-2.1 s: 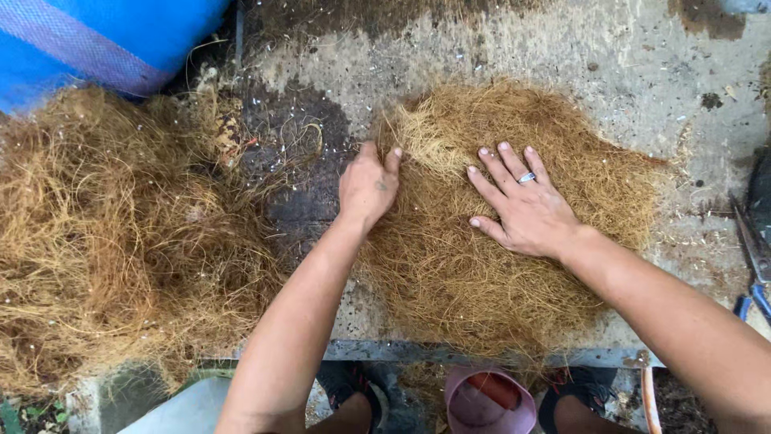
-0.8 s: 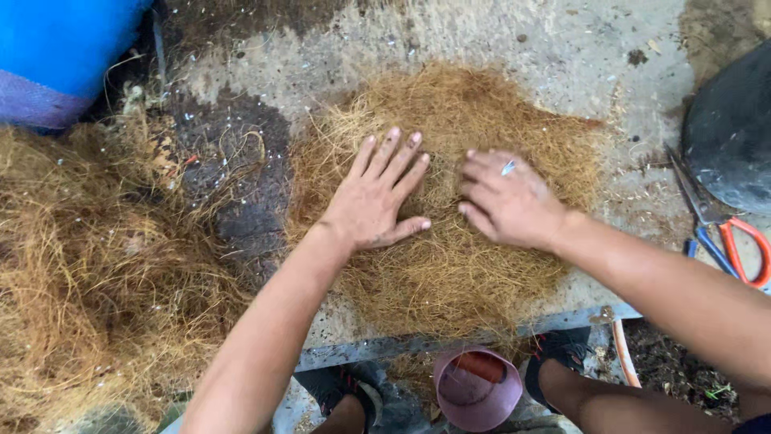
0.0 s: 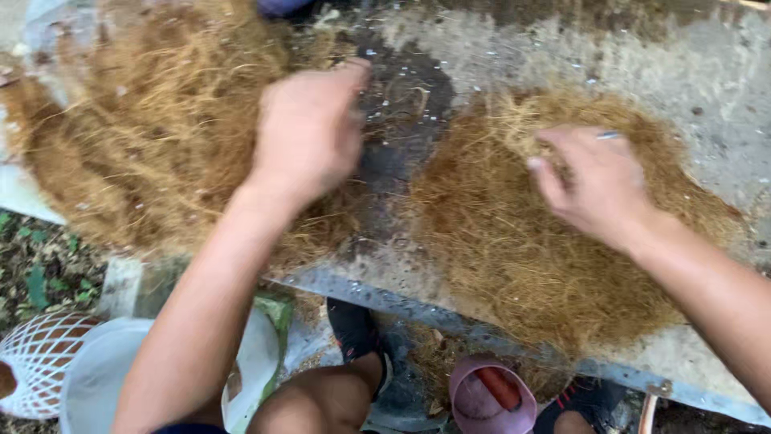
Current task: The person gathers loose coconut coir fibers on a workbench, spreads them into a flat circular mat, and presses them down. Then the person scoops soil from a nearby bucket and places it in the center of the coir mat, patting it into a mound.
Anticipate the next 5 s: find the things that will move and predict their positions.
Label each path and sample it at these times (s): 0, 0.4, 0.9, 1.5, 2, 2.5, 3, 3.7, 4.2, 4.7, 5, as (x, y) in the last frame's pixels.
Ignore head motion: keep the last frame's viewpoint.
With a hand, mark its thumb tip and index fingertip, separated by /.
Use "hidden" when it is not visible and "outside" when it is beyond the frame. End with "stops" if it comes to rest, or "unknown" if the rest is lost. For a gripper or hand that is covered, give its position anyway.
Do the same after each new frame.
small dark brown coir tuft: hidden hidden (201, 128) (460, 76) (739, 39) (688, 308) (570, 268) (586, 295) (615, 269) (656, 204) (640, 166)
left hand: (351, 119)/(362, 71) (96, 177)/(61, 151) (286, 221)/(199, 113) (302, 180)/(245, 93) (341, 157)/(359, 159) (495, 158)/(464, 134) (538, 203)/(534, 161) (533, 187)/(529, 181) (540, 183)/(547, 135) (605, 188)/(601, 163) (597, 152)/(584, 113)
right hand: (533, 165)/(536, 134) (272, 172)/(278, 172) (262, 91)/(264, 86) (497, 58)/(499, 19) outside (627, 188)/(601, 149) (569, 193)/(568, 191) (569, 234)/(561, 200) (606, 222)/(601, 210) (646, 152)/(635, 155) (627, 143)/(628, 120)

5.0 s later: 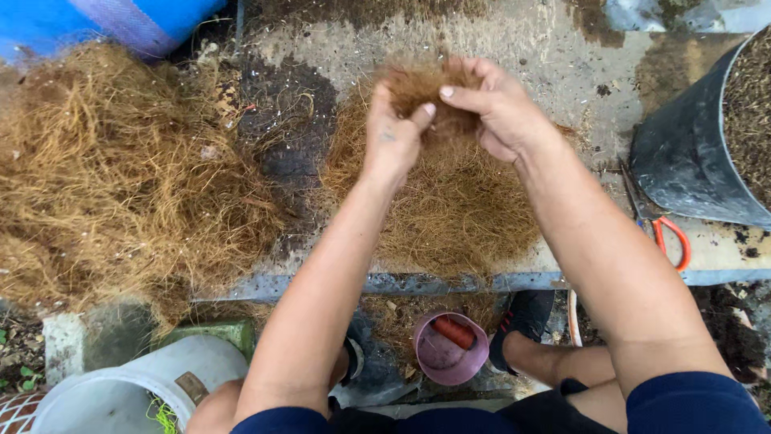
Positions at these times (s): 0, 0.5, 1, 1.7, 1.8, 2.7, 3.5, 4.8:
small dark brown coir tuft: (428, 96) (443, 144) (448, 143) (459, 145) (463, 147) (451, 151) stops
left hand: (432, 102)/(418, 77) (429, 154)/(424, 147) (433, 178)/(429, 150) (459, 183)/(449, 143) (459, 178)/(449, 143) (474, 213)/(467, 148) (449, 192)/(442, 144) (475, 232)/(481, 192)
right hand: (447, 90)/(446, 74) (455, 151)/(461, 140) (463, 142)/(472, 130) (475, 160)/(485, 145) (477, 164)/(483, 142) (496, 175)/(499, 172) (464, 179)/(462, 157) (490, 286)/(488, 242)

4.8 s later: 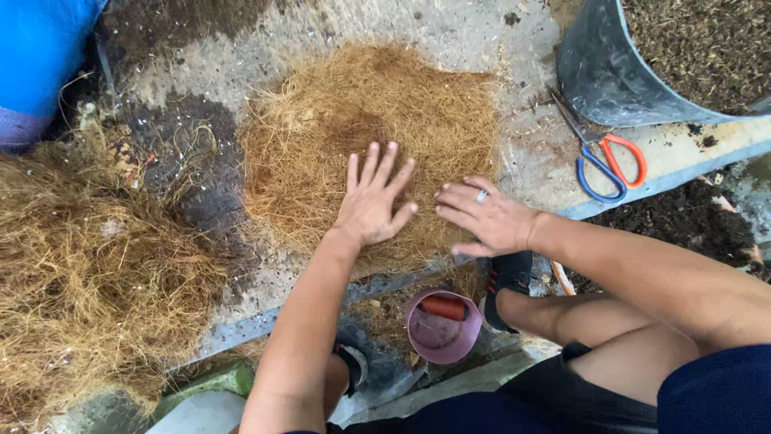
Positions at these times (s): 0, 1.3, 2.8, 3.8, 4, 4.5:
handful of dark soil: hidden hidden hidden hidden (487, 10) (358, 153)
left hand: (420, 201)/(415, 156) (421, 232)/(413, 188) (315, 202)/(277, 162) (193, 203)/(108, 150) (232, 192)/(142, 129) (210, 242)/(133, 183)
right hand: (452, 249)/(437, 206) (547, 89)/(553, 84) (616, 4)/outside outside outside (371, 107)/(389, 82)

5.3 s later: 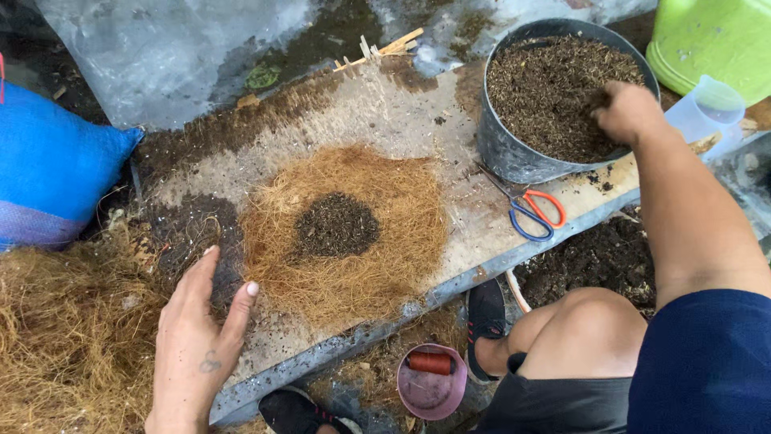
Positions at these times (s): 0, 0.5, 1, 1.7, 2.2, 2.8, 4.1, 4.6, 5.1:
small dark soil clod: hidden hidden hidden (572, 74) (560, 103) (544, 80) hidden hidden hidden
left hand: (252, 285)/(208, 250) (258, 283)/(213, 251) (261, 285)/(217, 251) (268, 286)/(226, 251) (272, 288)/(230, 253) (273, 287)/(231, 250) (256, 318)/(220, 285) (288, 294)/(254, 255) (257, 279)/(218, 244)
right hand: (593, 111)/(601, 86) (608, 61)/(613, 56) (558, 98)/(579, 67) (590, 63)/(589, 64) (578, 83)/(586, 81) (536, 89)/(547, 70) (636, 310)/(640, 314) (540, 81)/(547, 64) (487, 96)/(489, 90)

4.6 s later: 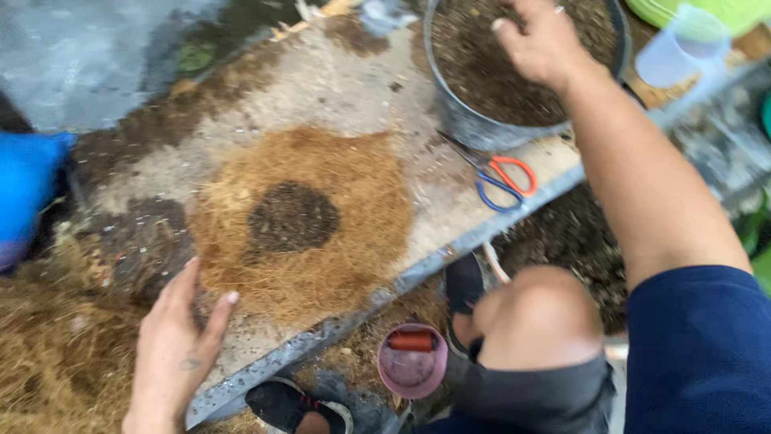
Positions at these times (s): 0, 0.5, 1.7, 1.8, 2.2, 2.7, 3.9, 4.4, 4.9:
handful of dark soil: hidden hidden hidden hidden (326, 159) (310, 184) (306, 184) (296, 190) (304, 187)
left hand: (233, 296)/(192, 258) (193, 285)/(145, 252) (165, 279)/(99, 244) (163, 277)/(96, 240) (145, 287)/(74, 248) (139, 305)/(72, 269) (141, 304)/(79, 268) (135, 307)/(65, 271) (133, 307)/(58, 268)
right hand: (499, 25)/(507, 2) (444, 48)/(448, 41) unknown

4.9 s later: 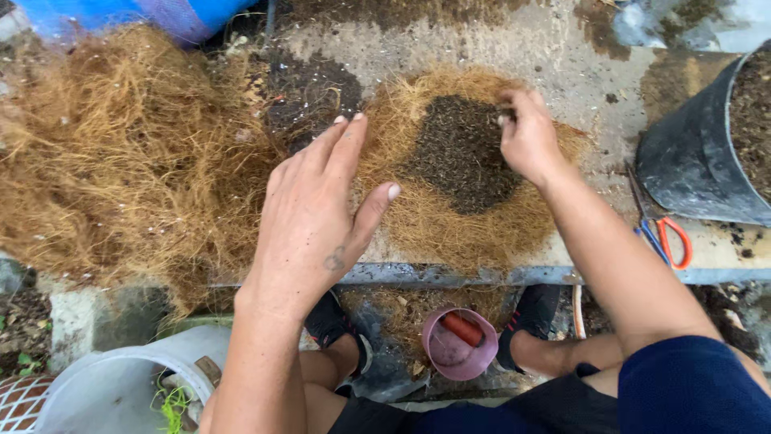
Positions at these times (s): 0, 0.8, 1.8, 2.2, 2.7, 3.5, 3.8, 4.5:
left hand: (391, 188)/(355, 114) (381, 217)/(351, 147) (386, 200)/(350, 129) (364, 209)/(328, 139) (378, 202)/(344, 132) (385, 197)/(350, 127) (379, 203)/(345, 137) (431, 214)/(418, 160)
right hand: (506, 120)/(500, 106) (715, 320)/(707, 305) (457, 159)/(497, 126) (437, 145)/(446, 110) (478, 154)/(473, 141) (411, 155)/(433, 121) (435, 197)/(434, 164) (459, 145)/(483, 116)

